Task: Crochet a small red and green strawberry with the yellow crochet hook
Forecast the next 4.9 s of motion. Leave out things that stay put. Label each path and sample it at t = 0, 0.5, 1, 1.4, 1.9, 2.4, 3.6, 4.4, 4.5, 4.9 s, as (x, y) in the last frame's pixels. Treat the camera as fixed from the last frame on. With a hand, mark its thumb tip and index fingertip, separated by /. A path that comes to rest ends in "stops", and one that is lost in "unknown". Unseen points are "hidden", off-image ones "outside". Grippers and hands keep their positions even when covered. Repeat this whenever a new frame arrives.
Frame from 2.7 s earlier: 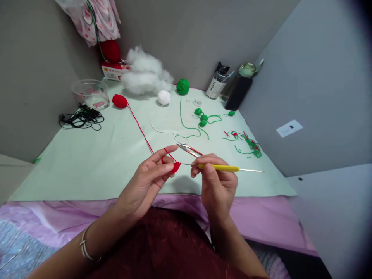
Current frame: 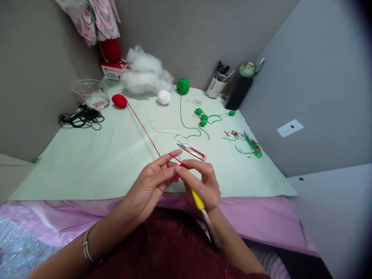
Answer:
yellow crochet hook: (198, 200) (221, 171) (219, 173) (212, 174) (213, 172) (216, 162) (219, 172) (205, 191) (217, 176) (215, 186)
small red crochet piece: (181, 165) (180, 166) (172, 164) (178, 166) (176, 167) (176, 171) (172, 163) (179, 171) (181, 170) (176, 171)
left hand: (179, 166)/(180, 150) (182, 165)/(186, 154) (173, 162)/(178, 150) (181, 166)/(176, 144) (177, 164)/(173, 143) (178, 164)/(181, 150) (176, 160)/(178, 151) (182, 167)/(180, 145) (182, 167)/(183, 147) (180, 165)/(179, 148)
right hand: (185, 176)/(176, 168) (196, 165)/(188, 163) (199, 166)/(192, 163) (187, 167)/(181, 163) (191, 165)/(183, 164) (203, 162)/(192, 165) (196, 166)/(188, 162) (185, 170)/(179, 165) (191, 167)/(186, 164) (190, 176)/(181, 170)

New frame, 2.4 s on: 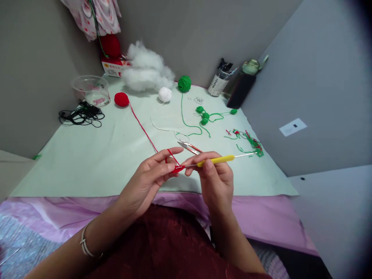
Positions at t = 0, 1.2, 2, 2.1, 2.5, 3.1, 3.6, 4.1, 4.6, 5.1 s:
yellow crochet hook: (217, 160) (221, 171) (207, 190) (219, 175) (217, 185) (219, 171) (217, 165) (206, 182) (214, 179) (197, 199)
small red crochet piece: (177, 169) (173, 162) (180, 170) (182, 169) (177, 169) (184, 169) (176, 166) (179, 167) (183, 166) (176, 165)
left hand: (179, 162)/(182, 149) (177, 158)/(179, 149) (183, 165)/(181, 143) (183, 165)/(184, 146) (181, 164)/(180, 146) (186, 166)/(187, 153) (179, 161)/(182, 150) (181, 161)/(183, 153) (184, 164)/(184, 149) (179, 163)/(177, 145)
right hand: (204, 160)/(193, 163) (197, 164)/(189, 161) (186, 169)/(180, 163) (193, 166)/(187, 162) (191, 175)/(182, 168) (192, 166)/(184, 163) (201, 162)/(193, 162) (187, 169)/(181, 162) (191, 166)/(184, 162) (182, 178)/(173, 169)

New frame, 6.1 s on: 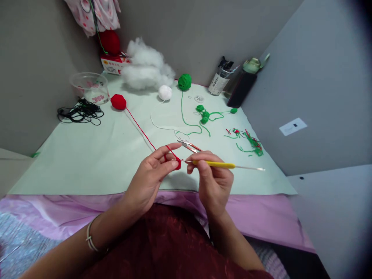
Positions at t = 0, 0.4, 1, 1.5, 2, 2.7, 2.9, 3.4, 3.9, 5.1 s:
yellow crochet hook: (217, 164) (220, 161) (215, 161) (221, 175) (212, 189) (216, 166) (218, 164) (216, 162) (214, 168) (193, 163)
small red crochet piece: (178, 164) (176, 163) (179, 163) (177, 164) (177, 165) (179, 166) (178, 164) (178, 167) (179, 166) (170, 163)
left hand: (180, 159)/(180, 144) (179, 159)/(182, 150) (179, 160)/(179, 149) (180, 162)/(179, 150) (181, 162)/(180, 146) (182, 163)/(183, 147) (183, 164)/(179, 141) (182, 163)/(183, 143) (184, 166)/(184, 149) (173, 154)/(170, 157)
right hand: (196, 162)/(189, 159) (204, 159)/(197, 159) (202, 158)/(194, 158) (195, 169)/(187, 164) (186, 173)/(179, 166) (197, 162)/(189, 161) (200, 160)/(193, 159) (203, 159)/(196, 159) (192, 161)/(186, 159) (174, 168)/(169, 168)

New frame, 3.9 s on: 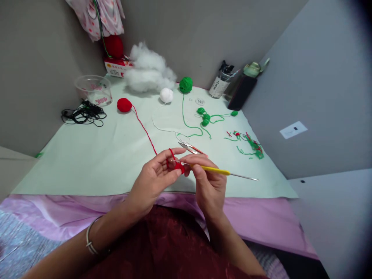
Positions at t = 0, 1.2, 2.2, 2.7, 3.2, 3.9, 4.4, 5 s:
yellow crochet hook: (215, 170) (194, 165) (192, 188) (174, 176) (161, 148) hidden hidden (172, 151)
small red crochet piece: (180, 167) (171, 165) (170, 171) (165, 156) (167, 132) (162, 135) (164, 135) (166, 136)
left hand: (185, 168)/(185, 151) (174, 156)/(171, 159) (173, 164)/(170, 168) (171, 149)/(167, 154) (172, 133)/(165, 131) (168, 128)/(168, 135) (169, 133)/(164, 133) (170, 135)/(165, 133)
right hand: (193, 163)/(187, 161) (175, 170)/(170, 170) (191, 157)/(192, 168) (171, 150)/(178, 157) (175, 124)/(175, 130) (164, 136)/(163, 140) (166, 135)/(165, 138) (167, 132)/(169, 134)

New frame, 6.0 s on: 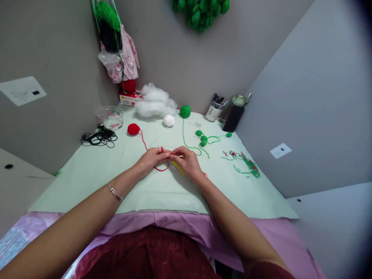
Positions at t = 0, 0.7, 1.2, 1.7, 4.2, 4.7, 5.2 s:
orange-handled thread snips: (205, 174) hidden hidden hidden (178, 156) (183, 150) (193, 155)
right hand: (170, 155)/(171, 155) (172, 156)/(172, 157) (170, 156)/(170, 153) (172, 154)/(172, 155) (178, 155)/(176, 159) (184, 150)/(181, 153) (176, 173)/(169, 174)

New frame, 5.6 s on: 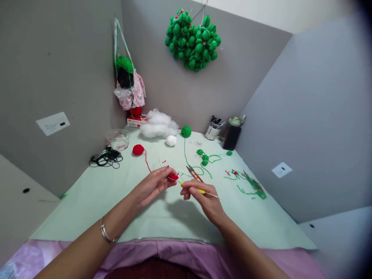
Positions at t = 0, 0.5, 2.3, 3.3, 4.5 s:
yellow crochet hook: (195, 189) (197, 200) hidden (188, 172) (187, 173)
small red crochet piece: (173, 177) (179, 199) hidden (176, 174) (176, 176)
small red yarn ball: (138, 150) (138, 150) (128, 158) (157, 169) (157, 172)
left hand: (175, 171)/(175, 175) (185, 195)/(178, 184) (128, 161)/(129, 155) (153, 173)/(155, 170) (152, 170)/(154, 170)
right hand: (188, 187)/(179, 187) (182, 198)/(183, 197) unknown

